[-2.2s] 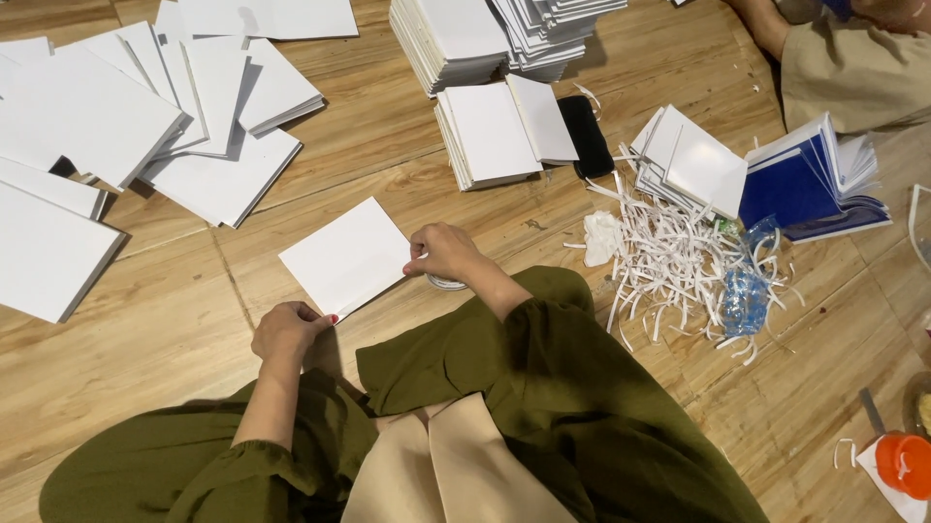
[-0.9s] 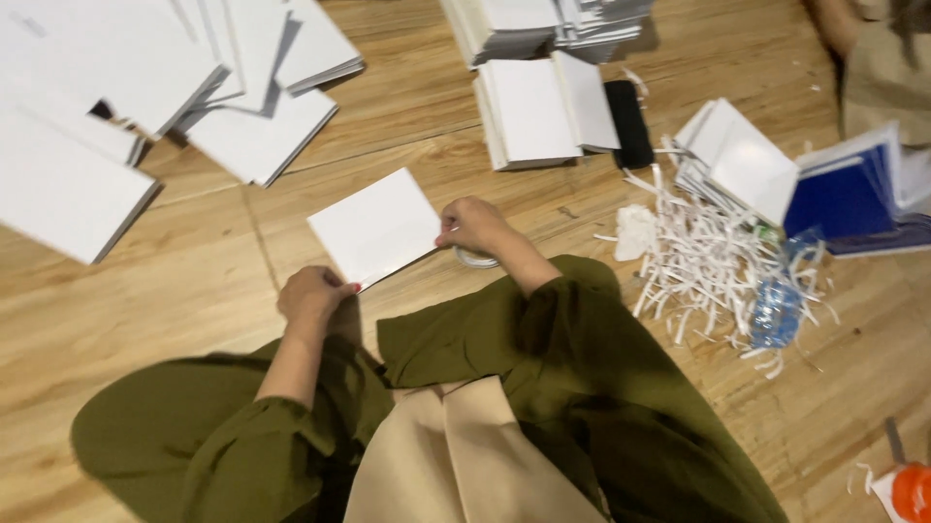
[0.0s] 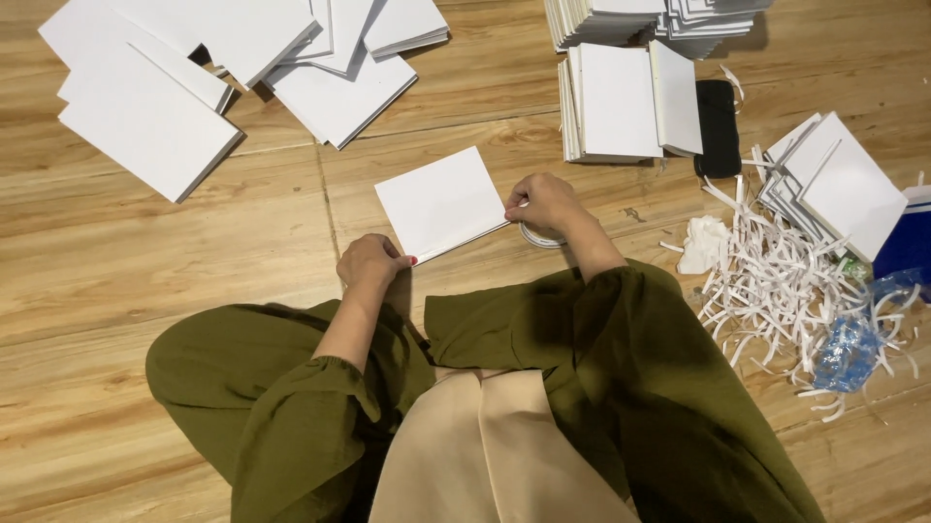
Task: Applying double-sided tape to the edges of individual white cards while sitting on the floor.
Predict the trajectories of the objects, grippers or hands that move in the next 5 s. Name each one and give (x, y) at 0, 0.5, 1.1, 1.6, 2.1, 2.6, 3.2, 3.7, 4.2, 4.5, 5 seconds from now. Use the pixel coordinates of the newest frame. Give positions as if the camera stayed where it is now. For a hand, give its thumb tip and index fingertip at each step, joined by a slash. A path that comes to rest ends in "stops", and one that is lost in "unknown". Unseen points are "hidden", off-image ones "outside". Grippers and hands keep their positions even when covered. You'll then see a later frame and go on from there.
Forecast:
white card: (442, 205) (442, 203) (441, 204) (439, 204) (440, 204) (442, 198) (441, 185) (428, 201) (439, 204) (435, 204) (434, 185)
roll of white double-sided tape: (544, 230) (542, 238) (540, 242) (539, 243) (538, 243) (541, 235) (544, 234) (512, 275) (531, 277) (511, 286) (472, 296)
left hand: (411, 263)/(397, 260) (411, 262)/(397, 259) (410, 263)/(396, 260) (410, 262)/(395, 260) (410, 262)/(396, 259) (414, 255)/(379, 225) (445, 279)/(413, 234) (470, 281)/(468, 242) (450, 287)/(473, 248) (446, 253)/(472, 240) (432, 252)/(433, 238)
right hand: (510, 219)/(514, 212) (509, 220)/(513, 215) (509, 217)/(512, 213) (508, 218)/(511, 214) (508, 219)/(510, 214) (512, 211)/(512, 209) (513, 201)/(514, 206) (485, 238)/(490, 246) (483, 252)/(489, 255) (485, 250)/(483, 254) (450, 252)/(448, 253)

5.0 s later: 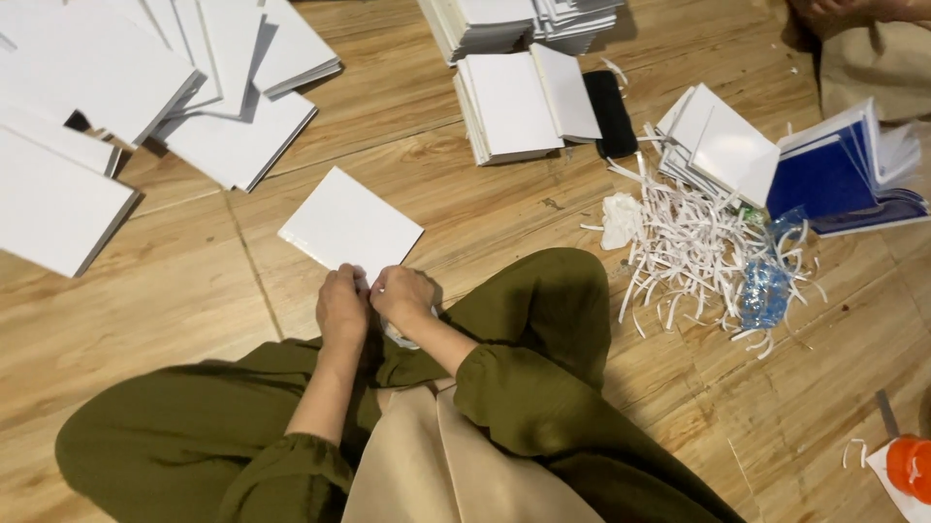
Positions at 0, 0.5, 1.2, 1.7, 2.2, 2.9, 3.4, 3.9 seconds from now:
white card: (351, 230) (346, 239) (346, 248) stops
roll of white double-sided tape: (409, 330) (429, 298) (438, 280) (431, 293) (442, 276) (445, 272) (443, 261) (445, 226)
left hand: (361, 295)/(360, 280) (362, 291)/(353, 291) (349, 310)/(355, 295) (363, 319)/(363, 315) (377, 329)/(368, 313) (375, 337)/(382, 312) (374, 335)/(381, 306) (374, 338)/(377, 306)
right hand: (378, 291)/(377, 292) (380, 294)/(378, 295) (382, 298)/(386, 293) (385, 297)/(388, 293) (389, 296)/(391, 293) (390, 296)/(393, 291) (392, 296)/(394, 290) (398, 271)/(401, 261)

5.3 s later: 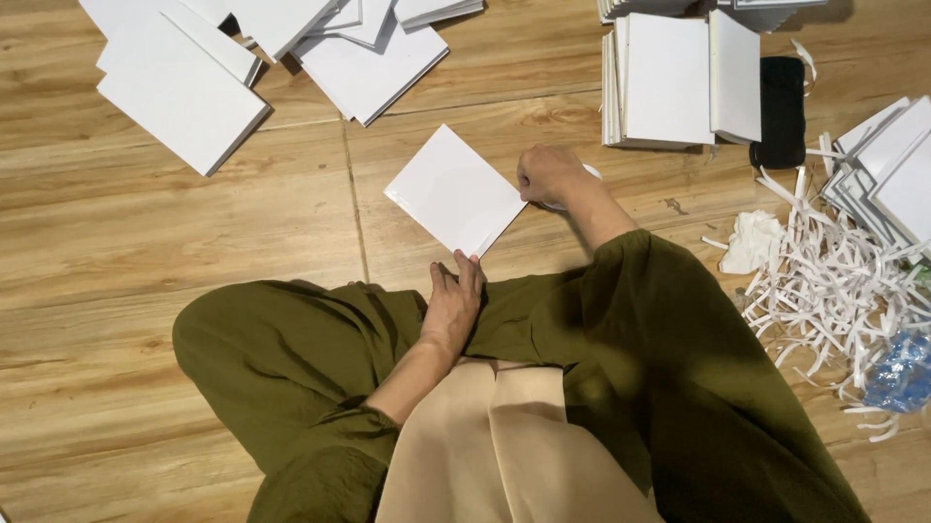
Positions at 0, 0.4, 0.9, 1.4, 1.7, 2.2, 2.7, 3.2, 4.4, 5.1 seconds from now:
white card: (455, 192) (456, 194) (478, 182) (469, 188) (464, 183) (468, 188) (467, 188) (467, 193) (462, 191) (461, 188)
roll of white double-sided tape: (579, 182) (587, 187) (564, 266) (546, 278) (547, 263) (553, 226) (550, 224) (557, 197) (561, 130) (567, 117)
left hand: (462, 285)/(472, 255) (469, 283)/(477, 255) (434, 262)/(444, 228) (464, 286)/(479, 250) (459, 285)/(474, 250) (461, 296)/(477, 251) (463, 305)/(482, 252) (464, 302)/(480, 257) (461, 296)/(477, 254) (459, 295)/(478, 253)
right hand: (529, 195)/(529, 192) (534, 194)/(534, 190) (516, 239)/(522, 237) (496, 255)/(501, 255) (497, 245)/(496, 244) (494, 247)/(496, 242) (493, 246)/(496, 245) (507, 238)/(509, 229) (517, 182)/(519, 171) (521, 164)/(523, 155)

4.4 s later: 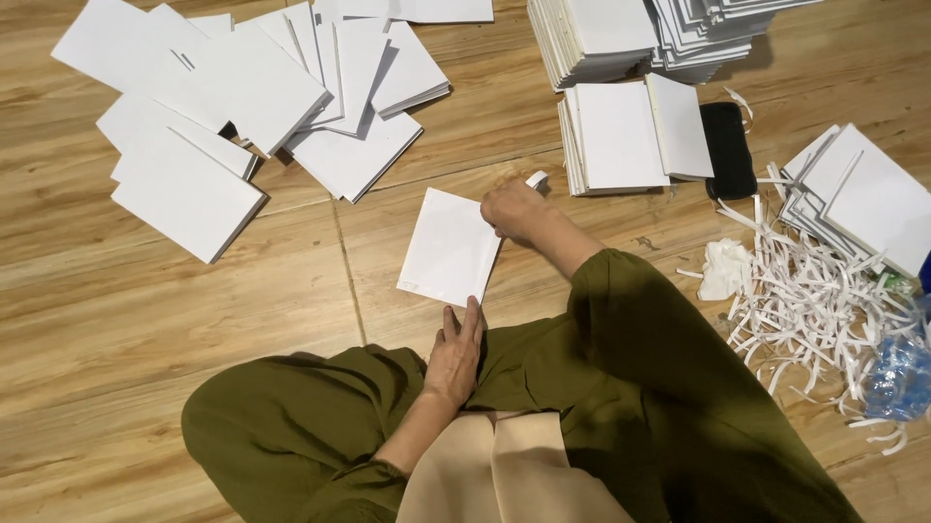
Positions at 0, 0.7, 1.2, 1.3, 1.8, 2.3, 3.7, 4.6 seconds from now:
white card: (452, 248) (451, 246) (450, 246) (449, 247) (449, 248) (456, 253) (441, 265) (440, 265)
roll of white double-sided tape: (535, 183) (539, 170) (543, 169) (543, 170) (546, 175) (568, 207) (538, 282) (532, 257)
left hand: (464, 349)/(473, 306) (462, 349)/(474, 305) (464, 354)/(473, 307) (464, 355)/(474, 307) (467, 361)/(474, 309) (462, 363)/(483, 307) (478, 363)/(476, 315) (483, 364)/(476, 313)
right hand: (502, 233)/(503, 224) (504, 217)/(504, 209) (504, 211)/(504, 206) (503, 209)/(504, 206) (500, 206)/(501, 205) (518, 211)/(521, 212) (491, 302)/(492, 298) (490, 295)/(492, 289)

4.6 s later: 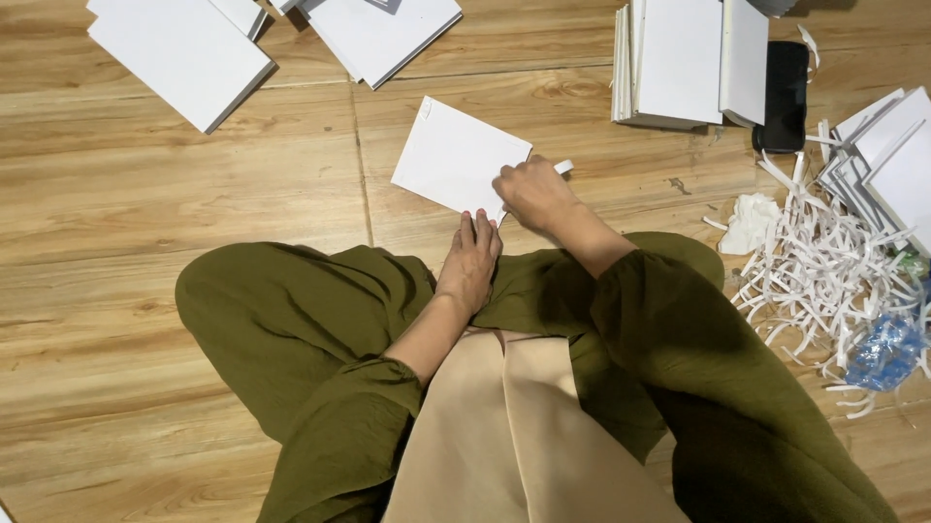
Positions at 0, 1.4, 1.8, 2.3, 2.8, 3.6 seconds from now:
roll of white double-sided tape: (561, 169) (574, 160) (572, 113) (570, 104) (581, 102) (586, 112)
left hand: (488, 274)/(490, 220) (487, 263)/(496, 218) stops
right hand: (509, 203)/(512, 196) (513, 205)/(518, 192) (523, 168)/(523, 157) (522, 160)/(523, 151) (528, 149)/(531, 143) (531, 146)/(532, 144)

